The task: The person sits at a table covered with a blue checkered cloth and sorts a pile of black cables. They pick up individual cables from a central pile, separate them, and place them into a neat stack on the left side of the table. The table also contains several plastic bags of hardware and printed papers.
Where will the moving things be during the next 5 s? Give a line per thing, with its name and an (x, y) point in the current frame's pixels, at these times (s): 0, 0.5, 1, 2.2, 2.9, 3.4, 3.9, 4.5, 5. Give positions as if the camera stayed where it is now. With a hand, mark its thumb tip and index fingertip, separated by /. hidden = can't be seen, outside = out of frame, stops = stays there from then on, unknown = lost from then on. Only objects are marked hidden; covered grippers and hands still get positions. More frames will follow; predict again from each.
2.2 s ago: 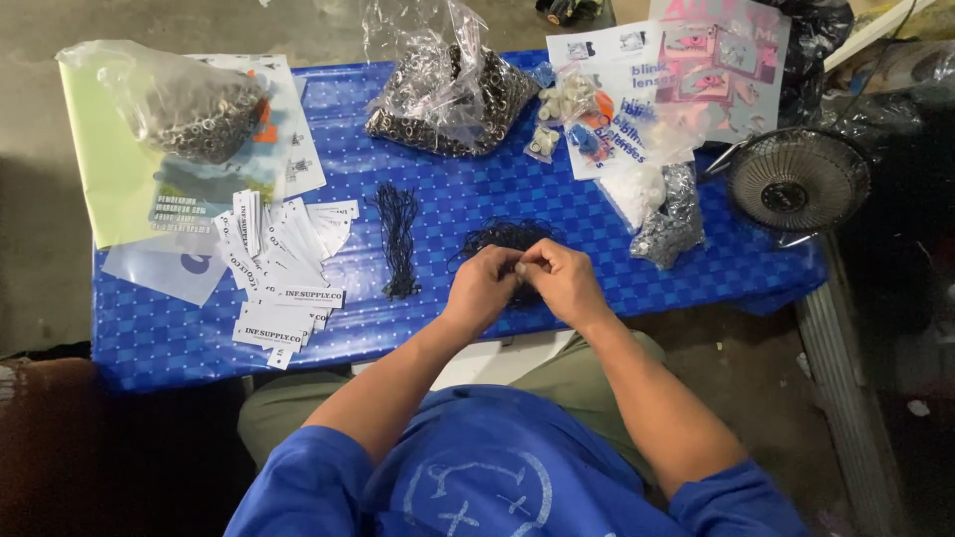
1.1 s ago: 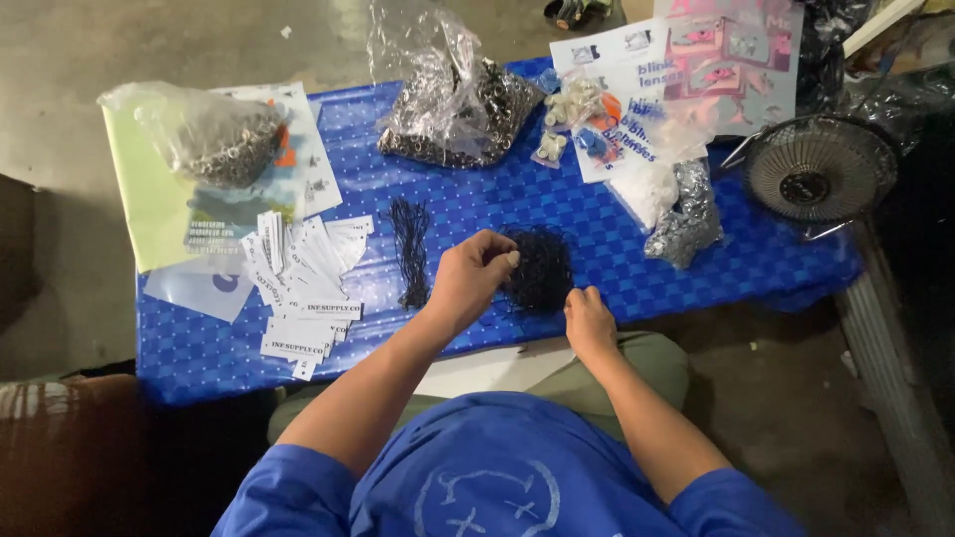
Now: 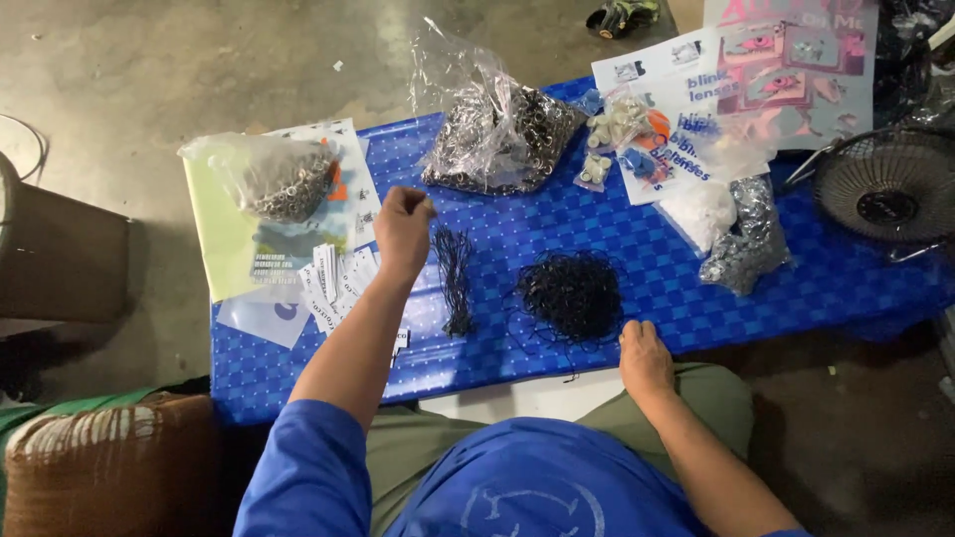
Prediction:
thin black cord: (437, 239) (454, 283) hidden hidden hidden hidden hidden hidden hidden
thin black cord: hidden hidden (592, 324) (577, 311) (547, 343) (446, 235) (453, 286) hidden hidden
left hand: (432, 208)/(429, 200) (468, 310)/(464, 304) (589, 330)/(596, 323) (570, 317)/(577, 297) (538, 340)/(539, 332) (447, 206)/(444, 204) (465, 326)/(460, 325) (500, 357)/(495, 350) (504, 381)/(506, 354)
right hand: (626, 333)/(630, 343) (628, 331)/(630, 335) (600, 323)/(602, 318) (582, 308)/(581, 302) (564, 350)/(560, 338) (578, 365)/(572, 360) (576, 365)/(573, 361) (585, 306)/(585, 294) (559, 348)/(552, 333)

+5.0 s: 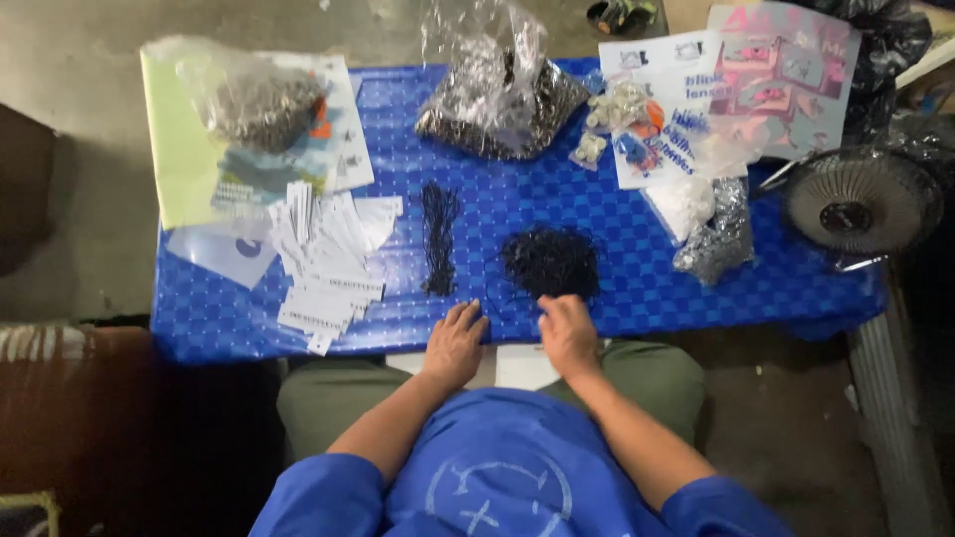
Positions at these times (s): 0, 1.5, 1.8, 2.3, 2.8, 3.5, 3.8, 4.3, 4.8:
thin black cord: hidden hidden hidden (535, 313) (531, 324) (530, 328) (529, 329) (523, 332) (515, 331)
left hand: (480, 352)/(486, 326) (482, 375)/(485, 341) (509, 331)/(504, 302) (517, 311)/(521, 302) (527, 327)/(529, 319) (522, 317)/(517, 310) (527, 323)/(525, 327) (516, 321)/(518, 328) (510, 318)/(516, 328)
right hand: (538, 325)/(534, 309) (529, 324)/(530, 310) (546, 318)/(550, 307) (555, 300)/(553, 302) (541, 320)/(537, 316) (538, 319)/(537, 320) (532, 324)/(531, 327) (529, 330)/(529, 323) (553, 319)/(558, 300)

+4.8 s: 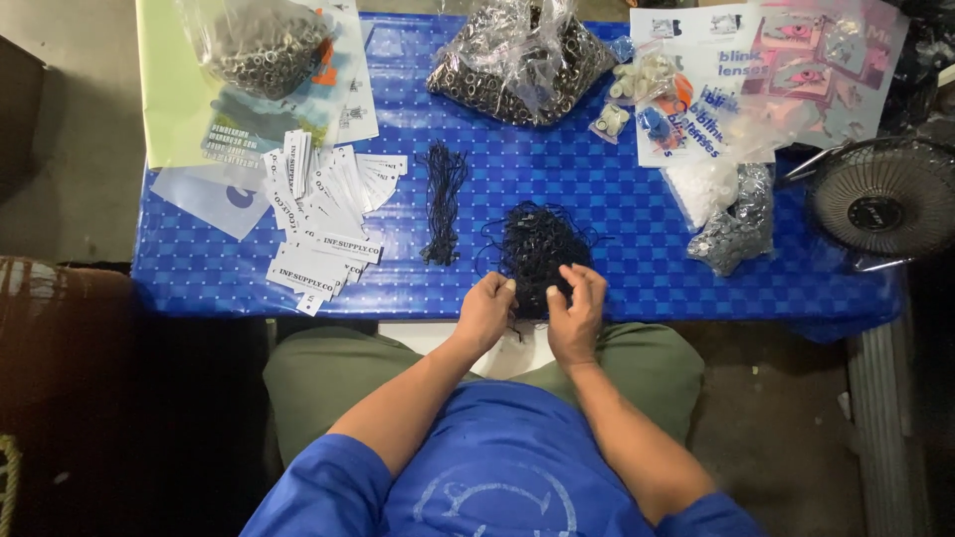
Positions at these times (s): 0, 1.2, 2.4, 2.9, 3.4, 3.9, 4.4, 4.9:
thin black cord: (515, 298) (519, 292) (518, 290) (482, 254) (532, 296) (531, 306) (538, 295) (509, 286)
left hand: (510, 284)/(515, 296) (514, 277)/(509, 286) (519, 278)/(513, 288) (439, 215)/(449, 228) (536, 310)/(542, 273) (528, 311)/(533, 300) (530, 306)/(538, 297) (461, 298)/(461, 297)
right hand: (555, 288)/(562, 269) (529, 290)/(536, 299) (529, 291)/(517, 286) (537, 284)/(535, 282) (531, 295)/(538, 307) (541, 293)/(549, 315) (547, 288)/(564, 307) (570, 270)/(566, 281)

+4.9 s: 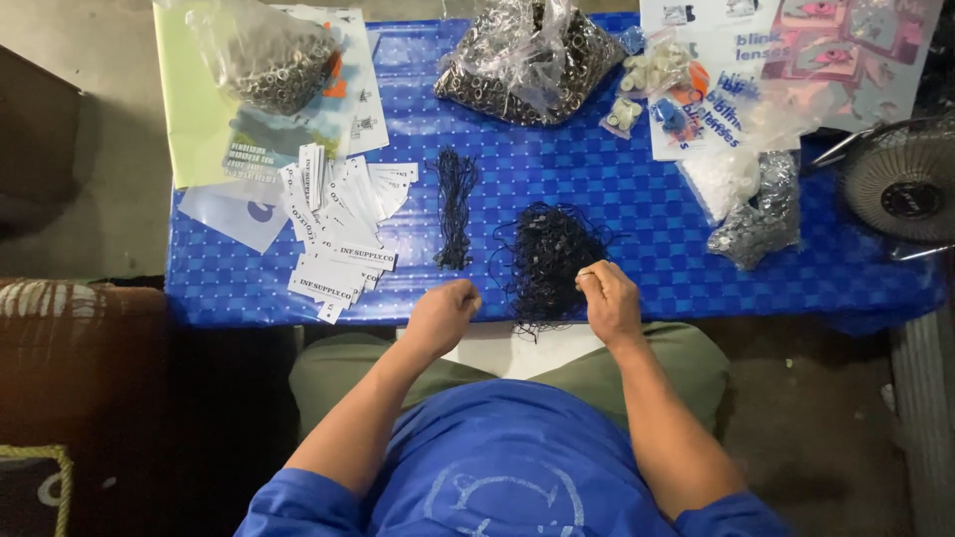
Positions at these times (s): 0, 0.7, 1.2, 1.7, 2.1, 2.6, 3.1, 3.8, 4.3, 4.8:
thin black cord: (522, 292) (464, 269) (444, 203) (453, 227) hidden hidden hidden hidden hidden hidden
left hand: (475, 306)/(476, 304) (447, 261)/(456, 253) (434, 165)/(430, 170) (458, 259)/(450, 254) (519, 323)/(525, 289) (505, 293)/(502, 279) (511, 324)/(519, 299) (498, 295)/(495, 284) (529, 326)/(538, 302) (539, 310)/(547, 293)
right hand: (583, 275)/(580, 286) (551, 289)/(555, 259) (545, 301)/(547, 271) (550, 300)/(549, 273) (552, 299)/(549, 287) (549, 280)/(553, 278) (581, 259)/(585, 242) (560, 307)/(564, 297) (571, 291)/(571, 291) (549, 300)/(547, 303)

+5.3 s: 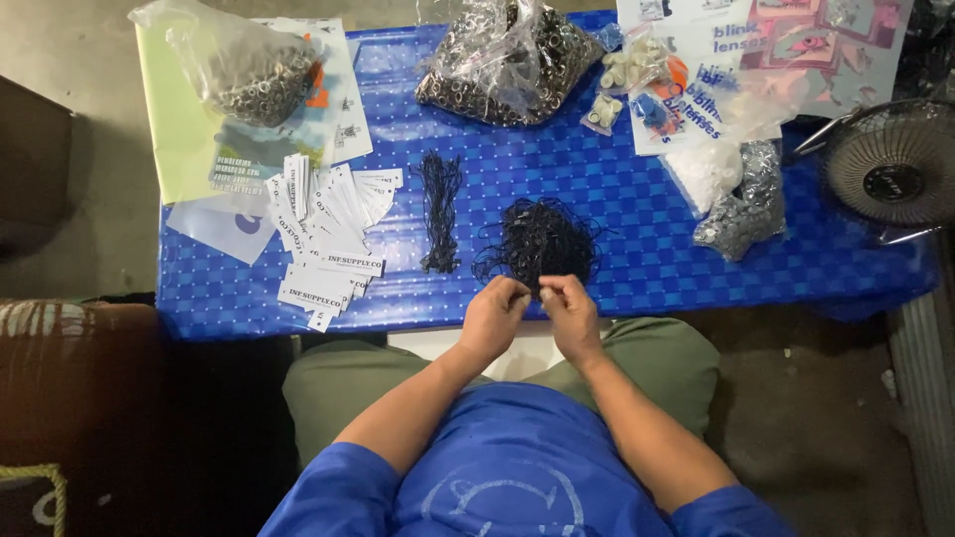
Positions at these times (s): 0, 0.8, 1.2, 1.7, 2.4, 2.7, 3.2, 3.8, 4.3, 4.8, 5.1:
thin black cord: (533, 291) (482, 241) (444, 180) (431, 153) (443, 208) (461, 176) (450, 179) (427, 126) (441, 201) (445, 219) hidden
left hand: (526, 300)/(526, 294) (469, 215)/(469, 214) (431, 125)/(431, 121) (424, 109)/(426, 109) (438, 212)/(435, 210) (476, 186)/(471, 177) (482, 164)/(473, 163) (412, 80)/(411, 81) (444, 220)/(439, 218) (453, 266)/(453, 261) (514, 279)/(505, 264)
right hand: (546, 290)/(540, 291) (539, 287)/(538, 269) (535, 298)/(537, 274) (535, 298)/(536, 275) (537, 294)/(539, 277) (533, 277)/(543, 283) (535, 267)/(543, 279) (538, 268)/(545, 280) (542, 270)/(547, 283) (537, 272)/(548, 283) (535, 274)/(545, 280)

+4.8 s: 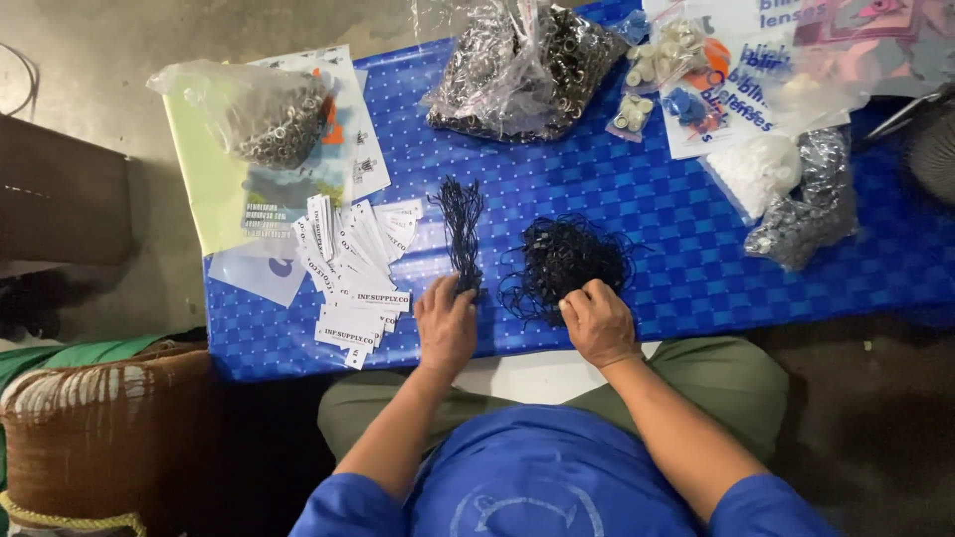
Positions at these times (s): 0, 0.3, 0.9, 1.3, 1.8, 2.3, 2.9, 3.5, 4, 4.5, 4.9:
thin black cord: hidden (538, 293) (541, 292) (541, 282) (519, 270) (441, 204) (459, 247) hidden hidden hidden hidden
thin black cord: hidden hidden hidden hidden hidden hidden hidden (517, 280) (517, 284) (533, 288) (538, 297)
left hand: (475, 301)/(474, 296) (541, 304)/(530, 289) (538, 290)/(534, 287) (536, 286)/(537, 283) (505, 274)/(512, 270) (418, 159)/(420, 162) (462, 275)/(454, 280) (519, 299)/(509, 292) (517, 292)/(509, 294) (532, 282)/(532, 291) (520, 284)/(525, 289)
right hand: (564, 301)/(576, 310) (562, 303)/(573, 308) (562, 300)/(567, 287) (559, 285)/(566, 264) (563, 290)/(571, 255) (563, 289)/(571, 256) (564, 285)/(572, 253) (565, 285)/(572, 253) (564, 284)/(572, 253) (541, 293)/(541, 289) (559, 299)/(558, 297)

